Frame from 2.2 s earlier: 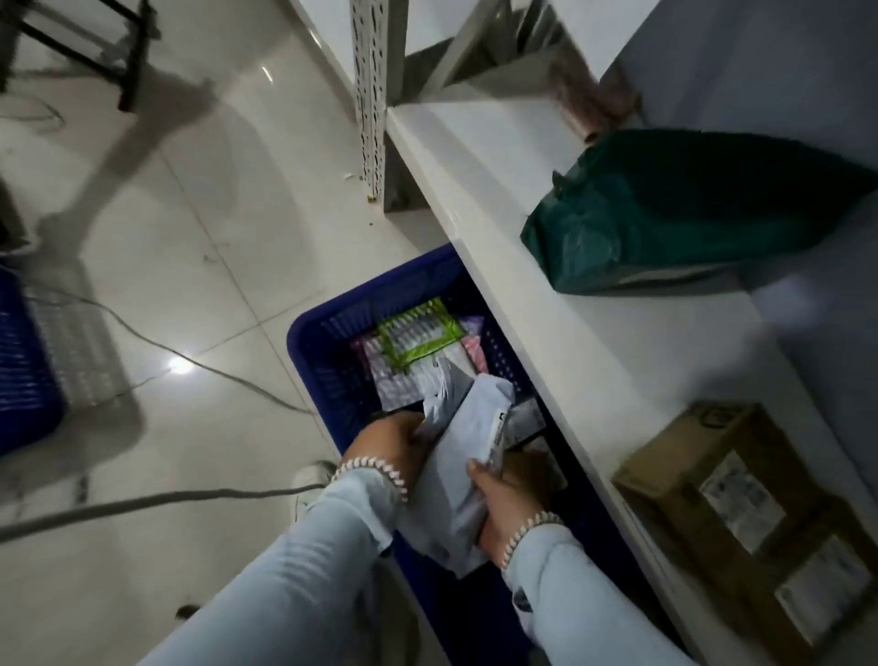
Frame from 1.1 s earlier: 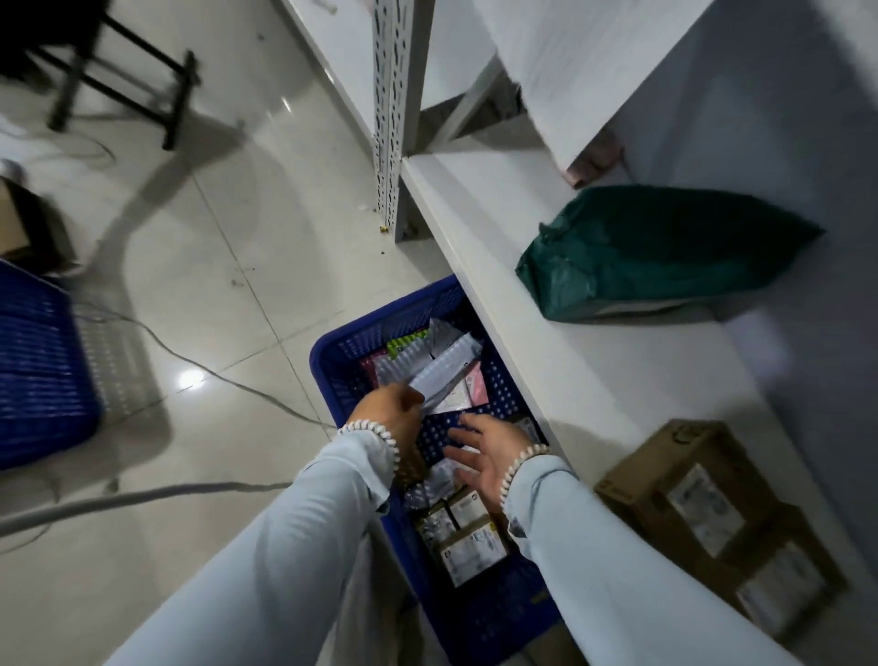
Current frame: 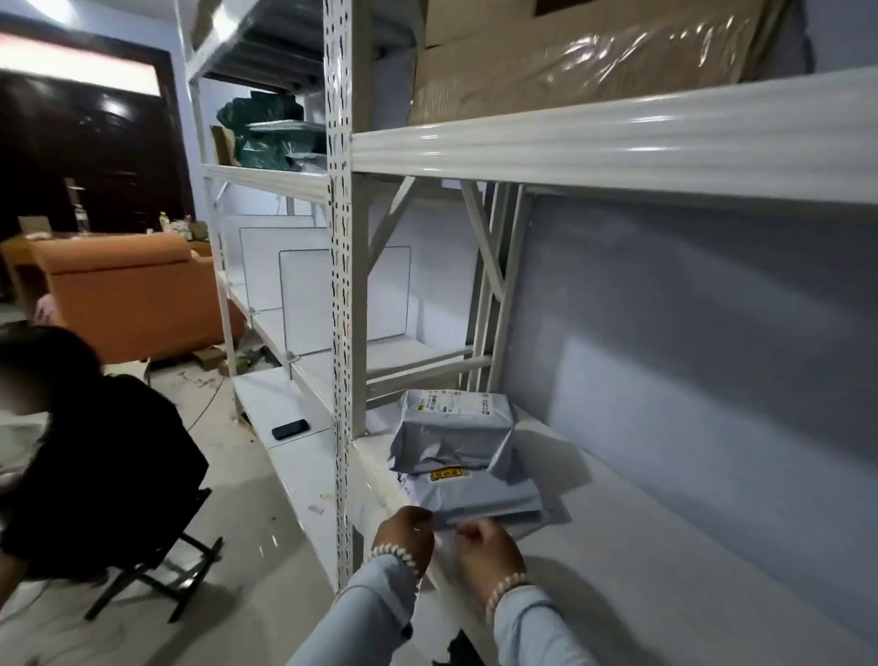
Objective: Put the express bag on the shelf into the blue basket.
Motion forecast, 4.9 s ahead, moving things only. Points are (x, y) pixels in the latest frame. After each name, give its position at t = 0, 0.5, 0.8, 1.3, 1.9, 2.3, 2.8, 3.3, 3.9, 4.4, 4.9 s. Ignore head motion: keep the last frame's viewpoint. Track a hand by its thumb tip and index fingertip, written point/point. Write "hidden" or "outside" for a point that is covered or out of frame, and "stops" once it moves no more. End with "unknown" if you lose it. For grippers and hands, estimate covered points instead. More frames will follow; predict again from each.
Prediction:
white padded mailer: (510, 527) (495, 533) (529, 580) outside outside outside outside outside outside outside outside
left hand: (424, 525)/(431, 511) (436, 528)/(431, 504) (460, 541)/(450, 518) (574, 610)/(565, 589) outside outside outside outside outside/(543, 653) outside outside
right hand: (460, 531)/(458, 532) (472, 597)/(478, 591) outside outside outside outside outside outside outside outside outside

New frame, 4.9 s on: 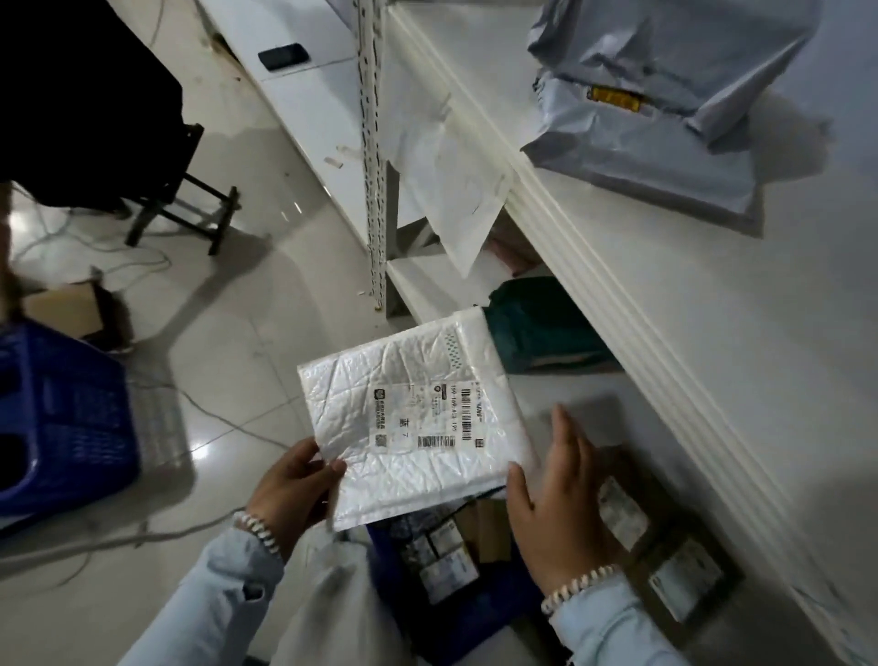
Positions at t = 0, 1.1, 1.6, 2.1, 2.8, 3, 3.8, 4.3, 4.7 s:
white padded mailer: (414, 417) (419, 444) (416, 415) stops
boxy gray parcel with white label: (672, 48) (672, 48) (672, 48) (672, 48) (672, 48) (672, 48) (833, 188) outside outside
flat gray mailer with yellow fragile stickers: (642, 148) (642, 148) (642, 148) (642, 148) (642, 148) (616, 160) (798, 322) outside outside
left hand: (344, 469)/(349, 445) (373, 438)/(365, 432) (375, 453)/(377, 460) (386, 440)/(392, 450) (546, 211)/(540, 234) (534, 168)/(512, 149) (653, 302)/(651, 294) (740, 394)/(720, 372) (769, 340)/(809, 349)
right hand: (515, 461)/(565, 402) (411, 455)/(411, 459) (415, 465)/(413, 472) (428, 421)/(417, 423) (702, 186)/(712, 157) (682, 193)/(726, 165) (841, 372)/(867, 344) outside outside

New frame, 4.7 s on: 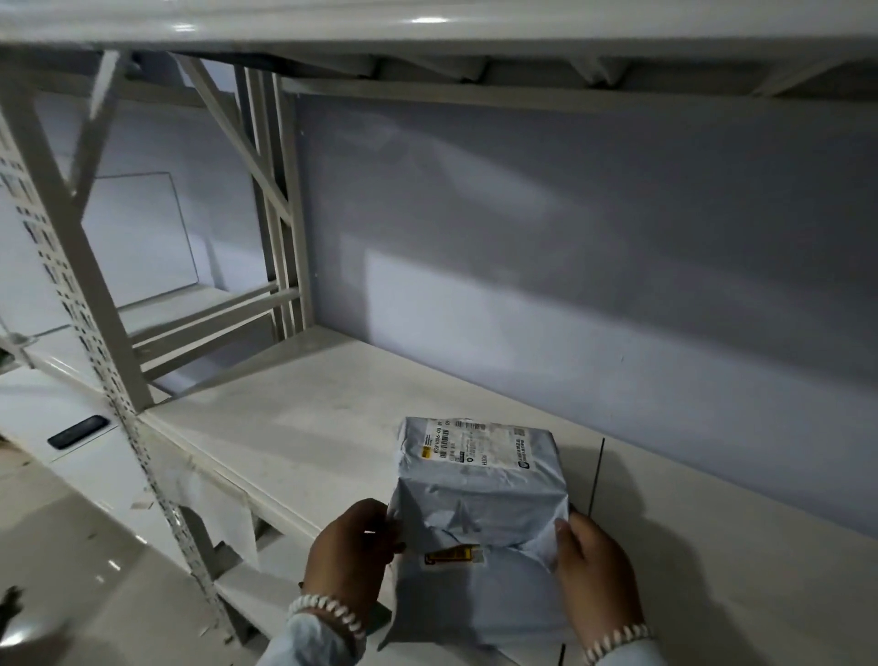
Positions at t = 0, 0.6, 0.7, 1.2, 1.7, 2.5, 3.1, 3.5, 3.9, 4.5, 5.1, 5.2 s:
boxy gray parcel with white label: (480, 481) (724, 591) (733, 605) (725, 608) (731, 616) (729, 620) (592, 523) (163, 632) outside outside outside outside
left hand: (393, 536)/(400, 535) (643, 613)/(627, 616) (643, 622)/(630, 626) (721, 649)/(677, 500) (675, 641)/(666, 517) outside/(638, 502) (531, 611)/(485, 481) outside outside outside outside outside
right hand: (557, 520)/(544, 526) (861, 644)/(822, 654) outside (710, 623)/(699, 515) outside/(715, 527) outside/(784, 587) (652, 567)/(659, 557) (236, 645)/(276, 586) outside outside outside outside

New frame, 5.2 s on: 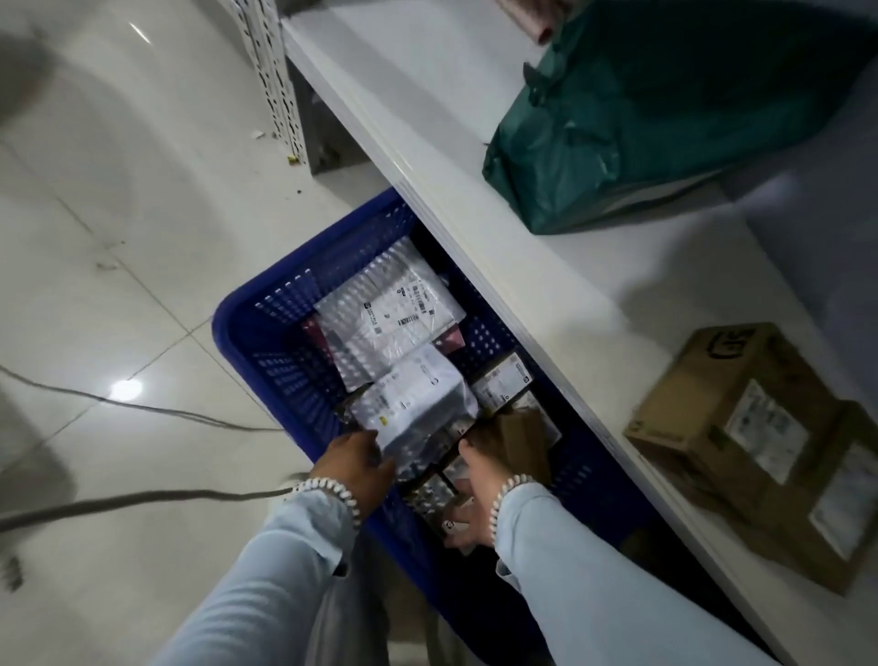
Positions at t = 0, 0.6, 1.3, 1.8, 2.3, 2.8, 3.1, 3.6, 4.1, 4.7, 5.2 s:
left hand: (391, 459)/(381, 447) (569, 557)/(556, 547) unknown
right hand: (456, 438)/(448, 472) (684, 481)/(584, 502) unknown

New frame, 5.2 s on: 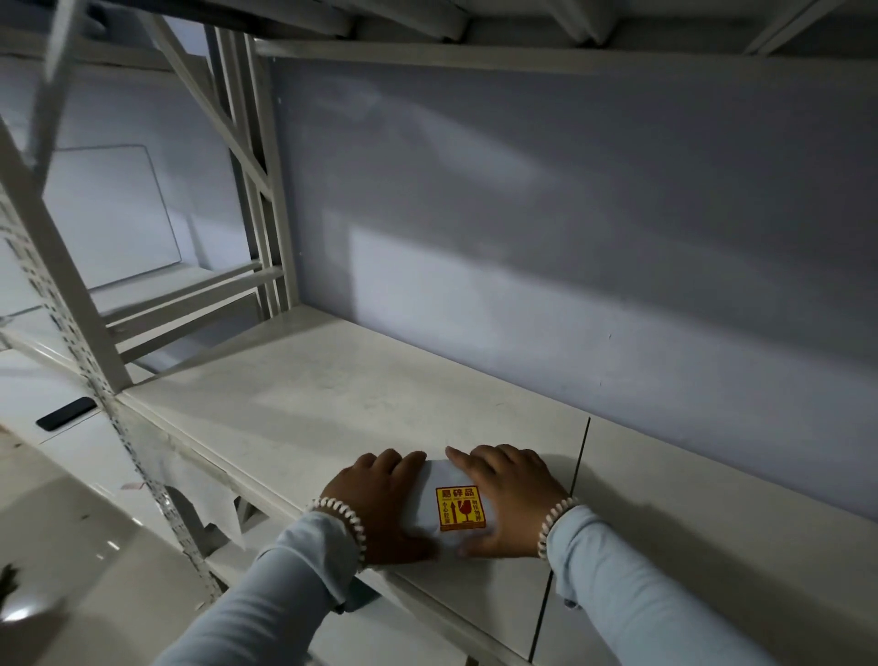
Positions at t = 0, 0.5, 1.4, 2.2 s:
flat gray mailer with yellow fragile stickers: (447, 505) (454, 507) (284, 498) outside
left hand: (439, 547)/(426, 445) (402, 558)/(387, 457) (257, 567)/(212, 509) outside
right hand: (449, 544)/(451, 444) (500, 551)/(501, 445) (319, 458)/(269, 490) outside

